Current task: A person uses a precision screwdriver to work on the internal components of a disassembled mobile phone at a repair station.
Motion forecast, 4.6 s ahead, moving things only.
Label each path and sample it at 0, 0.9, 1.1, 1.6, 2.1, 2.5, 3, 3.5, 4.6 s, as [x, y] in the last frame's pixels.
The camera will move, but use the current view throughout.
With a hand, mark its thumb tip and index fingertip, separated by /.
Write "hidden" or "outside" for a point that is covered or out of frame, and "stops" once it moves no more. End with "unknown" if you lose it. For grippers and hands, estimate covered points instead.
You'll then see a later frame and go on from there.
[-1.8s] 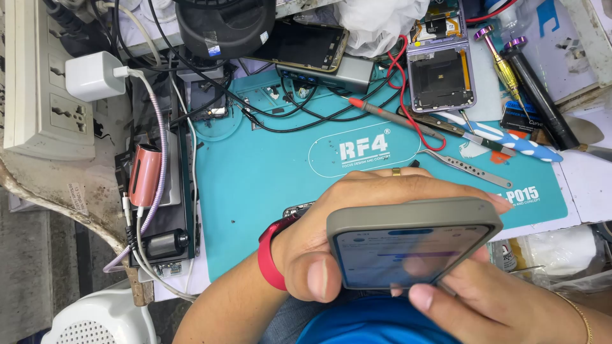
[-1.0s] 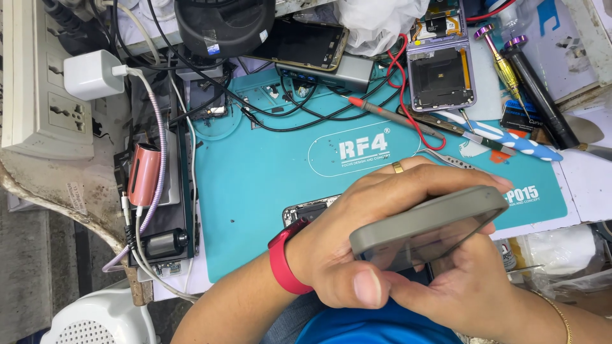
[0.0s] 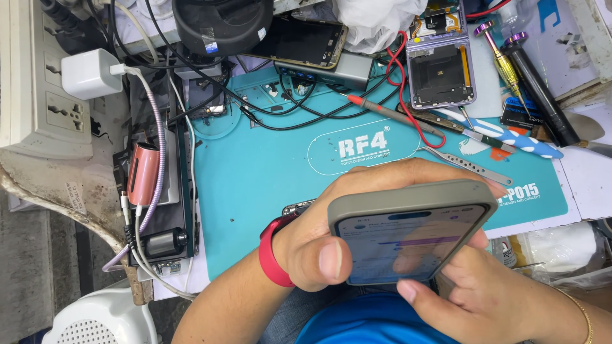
smartphone in gray-green case: [406, 233] [405, 232] [406, 230] [410, 231] [431, 226] [421, 227] [398, 221] [399, 223] [414, 219]
left hand: [338, 258]/[477, 189] [323, 243]/[479, 191] [367, 243]/[477, 214] [362, 249]/[480, 192] [388, 280]/[491, 187] [361, 242]/[479, 181] [318, 224]/[459, 166] [319, 224]/[463, 171] [366, 251]/[473, 174]
right hand: [408, 289]/[397, 271] [440, 290]/[433, 285] [438, 282]/[390, 247] [432, 281]/[389, 270] [449, 257]/[392, 261] [470, 262]/[403, 280] [409, 287]/[390, 245] [405, 285]/[404, 264] [395, 269]/[394, 239]

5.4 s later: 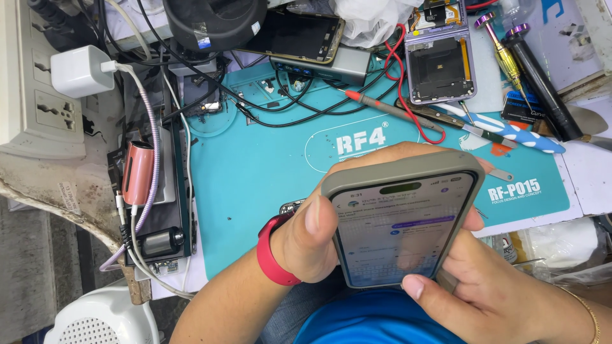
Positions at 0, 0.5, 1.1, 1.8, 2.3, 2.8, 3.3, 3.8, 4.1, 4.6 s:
smartphone in gray-green case: [400, 221] [403, 220] [411, 217] [400, 223] [402, 225] [407, 222] [414, 220] [416, 221] [407, 222] [411, 225]
left hand: [324, 212]/[459, 162] [328, 225]/[467, 168] [331, 234]/[474, 169] [301, 212]/[466, 171] [320, 246]/[476, 194] [372, 241]/[473, 205] [362, 249]/[474, 175] [365, 243]/[473, 172] [352, 225]/[471, 169] [353, 237]/[475, 173]
right hand: [412, 282]/[382, 236] [421, 268]/[387, 253] [386, 279]/[390, 219] [440, 283]/[404, 234] [447, 284]/[438, 264] [427, 272]/[383, 240] [433, 262]/[384, 233] [448, 257]/[385, 241] [477, 260]/[381, 224] [468, 262]/[368, 241]

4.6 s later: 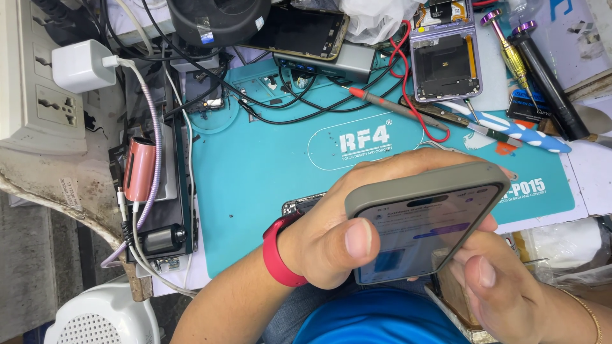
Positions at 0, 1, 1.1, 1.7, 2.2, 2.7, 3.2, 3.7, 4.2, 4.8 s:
smartphone in gray-green case: [420, 223] [402, 210] [403, 210] [412, 208] [413, 208] [422, 216] [410, 204] [407, 206] [409, 210] [401, 212]
left hand: [365, 234]/[486, 171] [342, 186]/[454, 155] [341, 189]/[456, 159] [375, 230]/[469, 152] [366, 220]/[470, 157] [375, 225]/[485, 167] [364, 190]/[463, 151] [349, 171]/[442, 150] [352, 188]/[461, 156] [340, 180]/[456, 153]
right hand: [479, 261]/[374, 239] [405, 285]/[399, 212] [405, 286]/[400, 208] [377, 284]/[405, 192] [387, 286]/[414, 194] [450, 250]/[394, 233] [380, 285]/[408, 190] [407, 277]/[410, 196] [422, 267]/[399, 216] [437, 267]/[394, 227]

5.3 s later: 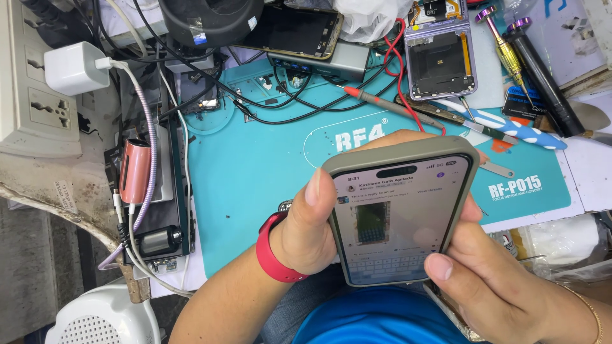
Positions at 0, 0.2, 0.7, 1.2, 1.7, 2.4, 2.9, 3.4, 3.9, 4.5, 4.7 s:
smartphone in gray-green case: [396, 212] [397, 213] [419, 218] [412, 217] [418, 219] [417, 220] [418, 220] [418, 219] [414, 215] stops
left hand: [326, 179]/[451, 152] [323, 181]/[452, 152] [367, 220]/[481, 170] [355, 195]/[470, 164] [369, 210]/[481, 167] [367, 208]/[481, 164] [365, 213]/[480, 168] [366, 210]/[486, 168] [397, 206]/[479, 167] [391, 206]/[473, 161] [358, 217]/[480, 157]
right hand: [439, 259]/[395, 225] [438, 261]/[400, 237] [457, 241]/[393, 232] [429, 257]/[385, 237] [443, 242]/[394, 222] [472, 235]/[399, 213] [476, 238]/[401, 210] [461, 240]/[435, 266] [463, 237]/[392, 207] [461, 242]/[400, 225] [462, 246]/[402, 233]

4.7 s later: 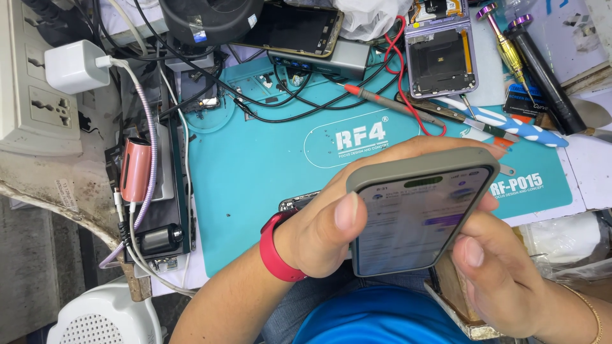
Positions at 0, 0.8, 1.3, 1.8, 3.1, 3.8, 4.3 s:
smartphone in gray-green case: [414, 211] [414, 214] [415, 215] [416, 215] [406, 209] [415, 202] [423, 200]
left hand: [358, 211]/[480, 152] [364, 222]/[487, 165] [363, 224]/[487, 165] [366, 224]/[487, 167] [351, 204]/[471, 158] [358, 204]/[477, 151] [370, 219]/[482, 150]
right hand: [462, 242]/[402, 230] [460, 243]/[397, 228] [459, 244]/[400, 229] [459, 246]/[401, 230] [398, 275]/[406, 214] [375, 267]/[437, 179] [383, 262]/[440, 175]

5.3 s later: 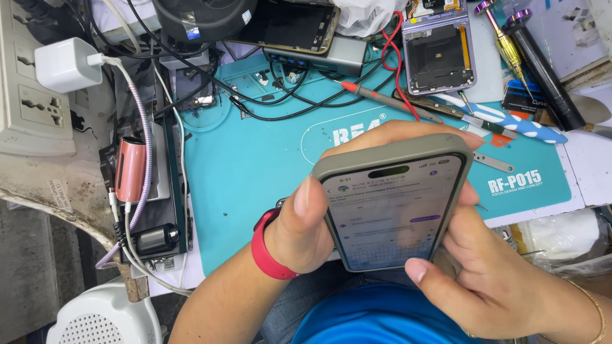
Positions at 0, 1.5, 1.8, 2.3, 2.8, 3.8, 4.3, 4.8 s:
smartphone in gray-green case: [389, 204] [429, 216] outside outside [579, 226] [560, 217] [595, 217] hidden
black and gray precision screwdriver: hidden hidden [445, 180] [445, 180] [445, 180] [445, 180] [445, 180] [431, 161]
left hand: [311, 194]/[456, 143] [390, 328]/[488, 149] [354, 213]/[420, 66] [392, 192]/[419, 80] [422, 201]/[445, 104] [450, 212]/[464, 131] [354, 154]/[372, 83] [215, 107]/[226, 54]
right hand: [418, 268]/[400, 214] [387, 268]/[459, 173] outside/[595, 195] outside [571, 249]/[582, 200] [561, 232]/[583, 217] [581, 268]/[559, 236] [455, 170]/[437, 145]

